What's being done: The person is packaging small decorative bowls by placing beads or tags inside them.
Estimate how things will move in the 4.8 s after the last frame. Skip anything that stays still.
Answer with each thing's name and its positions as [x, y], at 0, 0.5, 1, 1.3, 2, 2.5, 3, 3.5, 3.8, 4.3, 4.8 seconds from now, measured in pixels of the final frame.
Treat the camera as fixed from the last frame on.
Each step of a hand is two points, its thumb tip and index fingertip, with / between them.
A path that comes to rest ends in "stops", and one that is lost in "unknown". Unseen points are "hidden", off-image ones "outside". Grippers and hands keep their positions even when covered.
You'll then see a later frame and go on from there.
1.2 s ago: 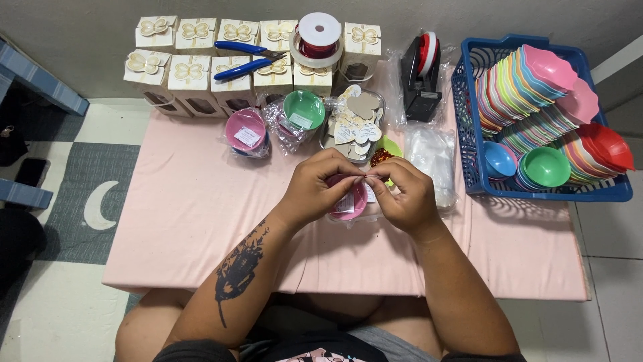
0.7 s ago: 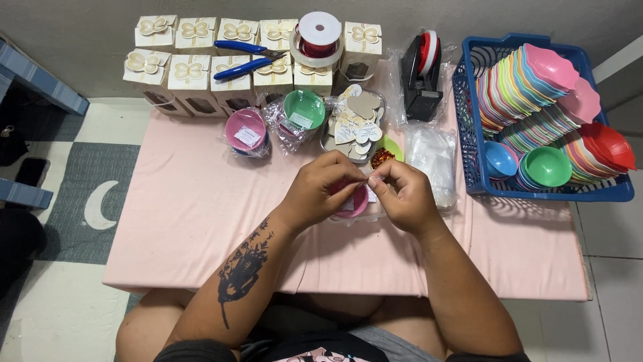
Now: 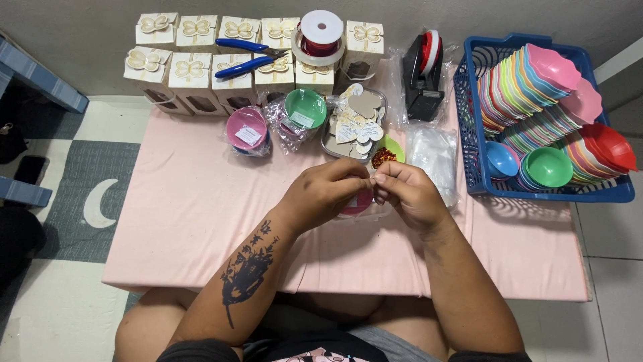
small pink bowl in clear plastic wrap: [355, 197] [354, 190] [360, 185] [362, 181] [371, 168] [374, 164] [364, 174] [320, 173] [276, 178] [288, 177] [288, 177]
left hand: [364, 182]/[368, 185] [366, 186]/[363, 183] [379, 211]/[373, 158] [367, 197]/[376, 156] [365, 195]/[355, 132] [362, 202]/[354, 132] [370, 196]/[369, 163] [334, 192]/[321, 175] [288, 194]/[276, 181] [363, 188]/[357, 177] [434, 185]/[426, 190]
right hand: [376, 177]/[375, 185] [370, 177]/[369, 178] [383, 164]/[381, 169] [387, 165]/[385, 173] [406, 159]/[402, 176] [406, 154]/[401, 170] [396, 161]/[389, 181] [384, 166]/[373, 162] [402, 165]/[389, 161] [458, 161]/[453, 157] [467, 203]/[467, 196]

